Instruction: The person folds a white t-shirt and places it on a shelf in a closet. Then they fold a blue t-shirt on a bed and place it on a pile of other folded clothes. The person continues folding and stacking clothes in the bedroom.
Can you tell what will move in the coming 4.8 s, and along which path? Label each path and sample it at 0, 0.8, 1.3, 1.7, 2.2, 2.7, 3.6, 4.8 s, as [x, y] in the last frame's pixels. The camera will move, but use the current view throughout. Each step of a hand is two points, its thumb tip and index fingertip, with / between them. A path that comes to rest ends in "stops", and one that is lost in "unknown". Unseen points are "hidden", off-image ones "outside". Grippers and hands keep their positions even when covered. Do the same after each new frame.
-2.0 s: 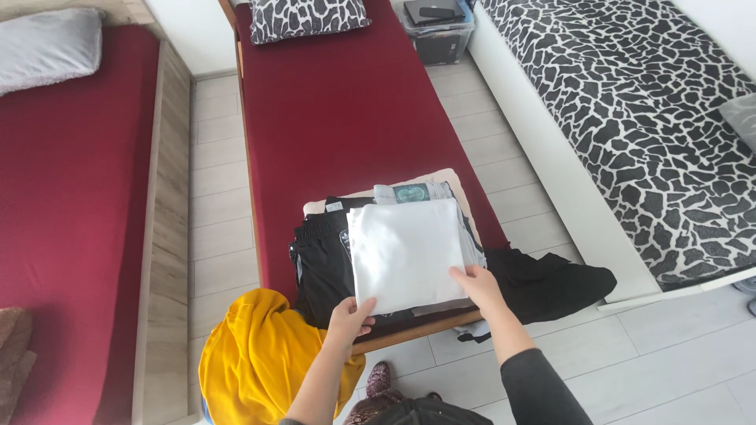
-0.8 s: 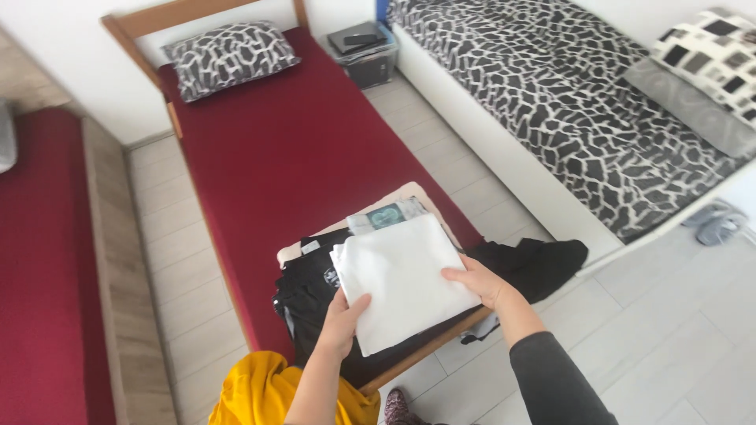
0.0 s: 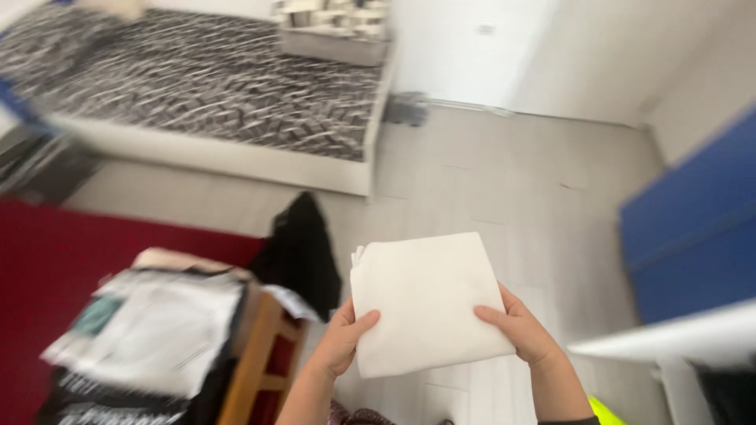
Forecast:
folded white t-shirt: [428, 303] outside outside outside hidden hidden hidden hidden
left hand: [377, 313]/[379, 291] outside outside outside unknown
right hand: [477, 309]/[467, 281] outside outside unknown

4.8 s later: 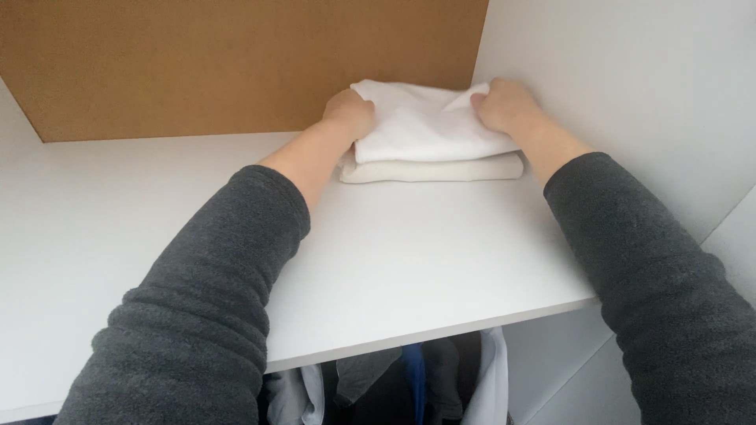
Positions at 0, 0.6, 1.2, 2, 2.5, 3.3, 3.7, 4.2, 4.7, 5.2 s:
folded white t-shirt: [430, 122] [430, 131] [419, 136] [409, 154] [415, 127] [433, 143] [417, 137] [423, 151] [423, 151] hidden
left hand: [368, 107]/[357, 109] [388, 86]/[408, 37] [411, 126]/[377, 111] [392, 120]/[372, 115] [430, 130]/[400, 106] [375, 150]/[377, 150] [355, 159]/[374, 140] [343, 155]/[350, 148] outside unknown
right hand: [475, 93]/[494, 90] [461, 83]/[451, 81] [418, 105]/[433, 114] [389, 112]/[396, 115] [392, 98]/[398, 101] [509, 141]/[496, 102] [522, 171]/[507, 170] [527, 143]/[501, 119] outside outside

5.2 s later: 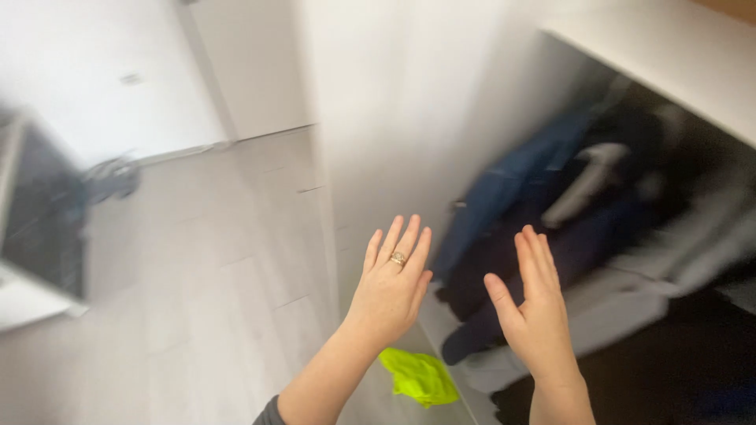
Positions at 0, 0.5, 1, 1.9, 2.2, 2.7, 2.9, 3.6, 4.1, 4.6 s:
left hand: [426, 273]/[428, 233] [82, 383]/[60, 343] outside unknown
right hand: [492, 282]/[519, 236] [176, 346]/[201, 282] outside outside outside outside outside unknown

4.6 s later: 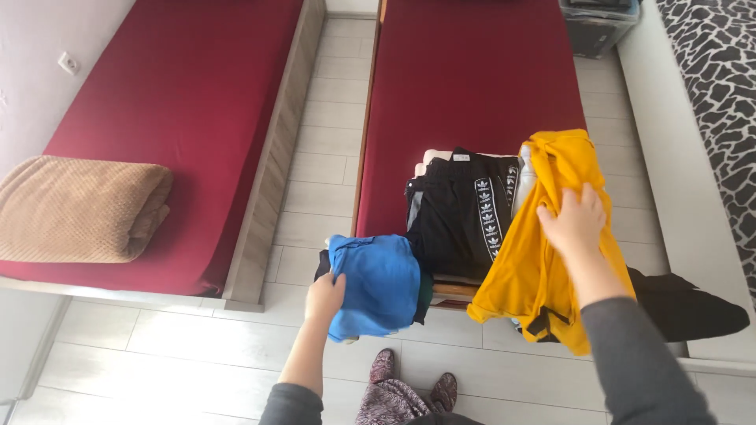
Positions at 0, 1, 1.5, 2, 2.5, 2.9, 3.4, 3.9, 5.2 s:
mustard yellow garment: [550, 250] outside stops
blue t-shirt: [374, 286] [541, 326] [543, 348] [541, 342] [545, 346] [535, 313] [538, 357] [561, 353] [542, 338]
left hand: [346, 276]/[340, 282] [513, 260]/[510, 253] [509, 301]/[519, 291] [503, 306]/[516, 302] [492, 307]/[521, 283] [356, 267]/[364, 247] [527, 294]/[522, 294] [441, 251]/[468, 236] [438, 228]/[455, 215]
right hand: [540, 208]/[565, 191] [552, 269]/[574, 249] [524, 308]/[548, 299] [544, 305]/[543, 304] [547, 300]/[549, 290] [676, 297]/[665, 296] [538, 300]/[536, 288] [646, 306]/[632, 301] [581, 322]/[593, 320]

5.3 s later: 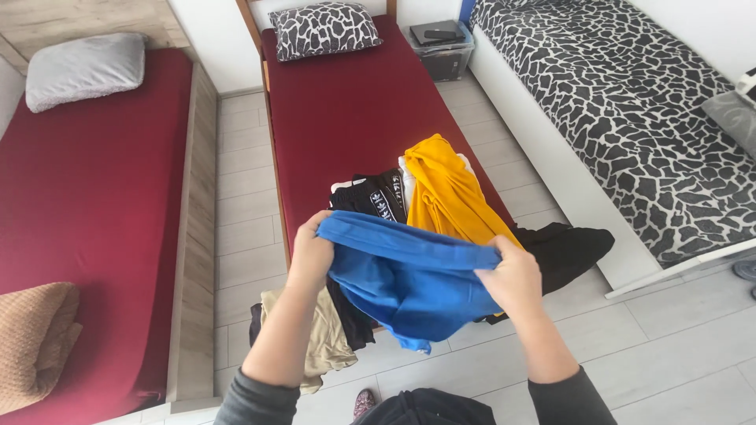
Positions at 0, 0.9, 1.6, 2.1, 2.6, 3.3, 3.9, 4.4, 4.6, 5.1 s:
blue t-shirt: [408, 279] [419, 296] [420, 293] [422, 289] [420, 299] [422, 299] [418, 275] [425, 291] [404, 308] [415, 293]
left hand: [335, 226]/[347, 217] [369, 267]/[376, 256] [393, 256]/[395, 249] [416, 283]/[403, 245] [411, 277]/[398, 266] [412, 278]/[415, 257] [366, 270]/[366, 253] [320, 264]/[330, 241] [405, 268]/[422, 238] [370, 249]/[377, 239]
right hand: [475, 265]/[481, 256] [462, 250]/[458, 234] [468, 266]/[454, 244] [452, 271]/[448, 252] [454, 266]/[454, 249] [448, 247]/[446, 242] [527, 215]/[517, 234] [562, 239]/[570, 226] [408, 308]/[417, 237] [433, 280]/[434, 255]

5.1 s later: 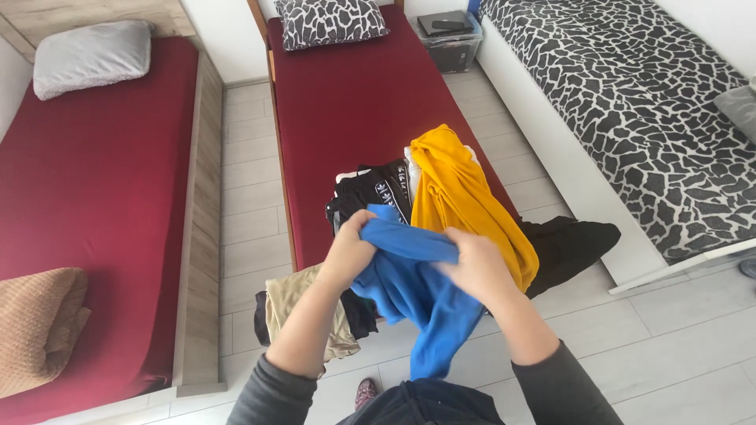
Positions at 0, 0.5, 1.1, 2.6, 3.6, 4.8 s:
blue t-shirt: [419, 281] [420, 287] [428, 283] [418, 280] [382, 285] [368, 300]
left hand: [376, 236]/[383, 227] [382, 247]/[385, 235] [420, 266]/[415, 249] [228, 251]/[223, 235] [394, 235]/[392, 225] [395, 260]/[404, 234]
right hand: [438, 269]/[439, 244] [426, 285]/[423, 257] [451, 255]/[453, 236] [564, 214]/[566, 198] [433, 261]/[414, 225] [415, 251]/[415, 217]

